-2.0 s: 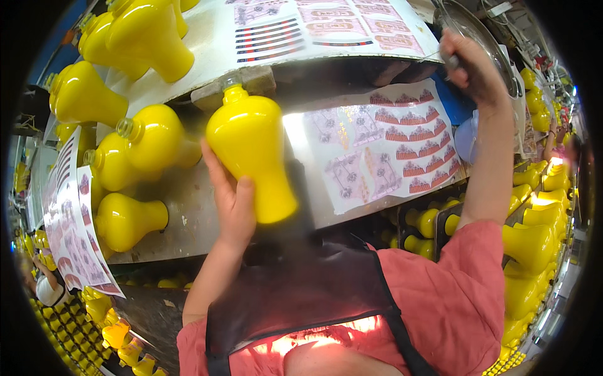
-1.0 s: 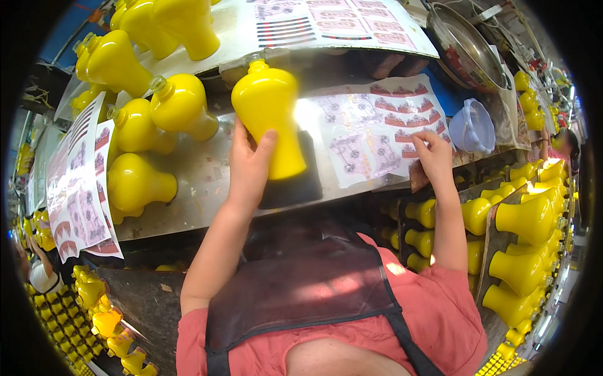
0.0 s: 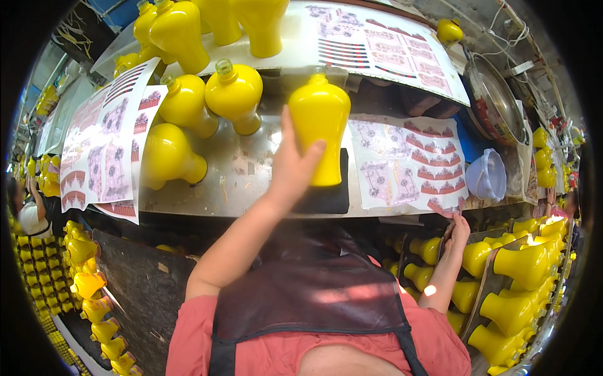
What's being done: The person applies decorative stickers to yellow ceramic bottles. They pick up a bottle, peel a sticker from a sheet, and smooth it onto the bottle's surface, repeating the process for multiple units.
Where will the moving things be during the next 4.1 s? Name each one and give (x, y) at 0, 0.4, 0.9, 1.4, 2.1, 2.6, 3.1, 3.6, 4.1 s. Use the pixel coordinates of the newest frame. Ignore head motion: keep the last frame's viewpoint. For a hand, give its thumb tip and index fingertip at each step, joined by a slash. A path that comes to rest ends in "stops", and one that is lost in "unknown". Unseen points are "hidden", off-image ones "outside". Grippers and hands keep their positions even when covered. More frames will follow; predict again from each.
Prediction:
red patterned sticker strip: (444, 210) (430, 178) (334, 172) (328, 170) (323, 180) stops
brown flat scraper: (447, 235) (428, 223) (359, 217) (361, 220) (367, 222) (375, 204) (356, 217) (353, 214) (364, 214)
small grey cloth wad: hidden hidden (373, 164) (359, 171) (367, 165) (371, 162) hidden hidden hidden
left hand: (320, 141)/(285, 110) (314, 141)/(285, 109) (304, 159)/(315, 164) (300, 171)/(296, 162) (285, 174)/(290, 155) (289, 165)/(293, 143) (316, 174)/(290, 131) (320, 177)/(293, 133) (300, 168)/(292, 138)
right hand: (457, 209)/(455, 215) (431, 178)/(432, 175) (353, 158)/(358, 142) (350, 170)/(357, 152) (362, 176)/(365, 178) (371, 163)/(374, 155) (332, 174)/(345, 137) (327, 177)/(346, 134) (347, 168)/(344, 139)

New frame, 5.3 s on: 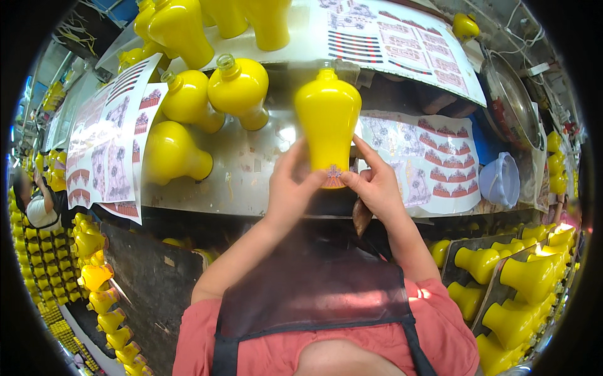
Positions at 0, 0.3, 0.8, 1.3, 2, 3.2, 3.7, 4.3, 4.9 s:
brown flat scraper: (361, 217) (361, 217) (381, 158) (347, 159) (369, 204) (345, 240) (361, 163) (358, 166) (356, 169)
small grey cloth wad: hidden hidden hidden (386, 147) (368, 163) hidden hidden (343, 141) hidden
left hand: (323, 171)/(305, 138) (324, 172)/(307, 139) (321, 172)/(306, 139) (317, 176)/(305, 136) (289, 174)/(294, 150) (319, 204)/(314, 169) (319, 206)/(313, 168) (321, 205)/(307, 168) (328, 209)/(314, 169)
right hand: (339, 174)/(354, 136) (339, 174)/(352, 136) (392, 143)/(388, 133) (361, 164)/(361, 145) (359, 166)/(360, 156) (351, 198)/(357, 165) (367, 165)/(374, 149) (333, 176)/(320, 154) (362, 170)/(368, 149)

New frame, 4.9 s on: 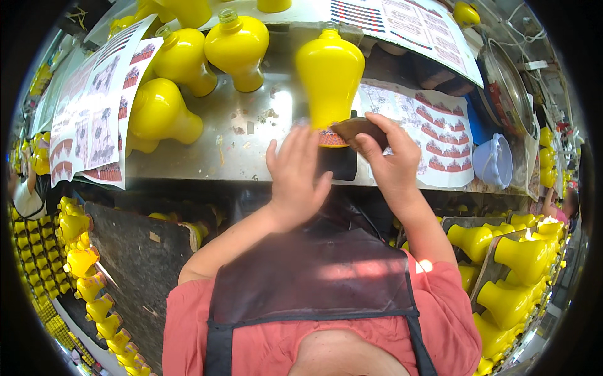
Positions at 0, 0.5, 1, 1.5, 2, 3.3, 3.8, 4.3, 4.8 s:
red patterned sticker strip: (329, 138) (334, 136) (335, 135) (333, 128) (337, 125) (333, 137) (342, 135) stops
brown flat scraper: (356, 132) (360, 195) (349, 206) (342, 177) (347, 177) (376, 177) (371, 188) (364, 184) (358, 179)
small grey cloth wad: hidden hidden hidden hidden hidden (363, 150) (357, 164) (355, 153) (358, 135)
left hand: (325, 175)/(312, 130) (324, 171)/(313, 128) (325, 171)/(317, 126) (327, 167)/(307, 123) (328, 157)/(316, 125) (326, 146)/(305, 92) (328, 132)/(302, 91) stops
right hand: (362, 133)/(370, 112) (366, 153)/(356, 133) (348, 165)/(363, 125) (329, 140)/(358, 89) (333, 132)/(361, 88) (368, 122)/(352, 134) (350, 135)/(343, 147) (352, 139)/(351, 142) (340, 129)/(343, 110)

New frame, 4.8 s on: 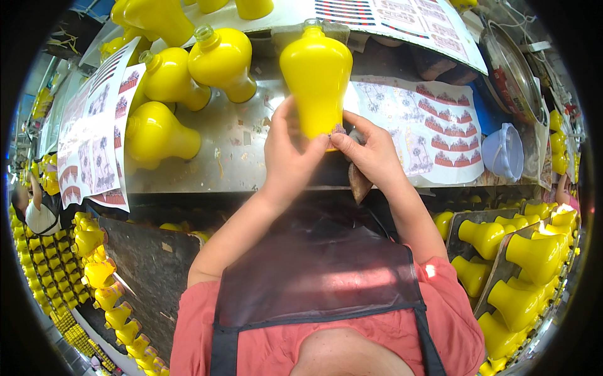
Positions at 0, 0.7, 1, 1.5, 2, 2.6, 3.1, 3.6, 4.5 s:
red patterned sticker strip: (336, 134) (329, 138) (323, 139) (317, 139) (324, 140) stops
small grey cloth wad: (356, 137) (350, 152) (349, 152) (347, 152) hidden hidden hidden hidden hidden
left hand: (324, 135)/(294, 97) (329, 143)/(296, 93) (330, 143)/(308, 96) (324, 144)/(297, 94) (310, 128)/(286, 88) (310, 126)/(285, 89) (309, 131)/(288, 92) (311, 130)/(289, 92) (315, 132)/(286, 94)

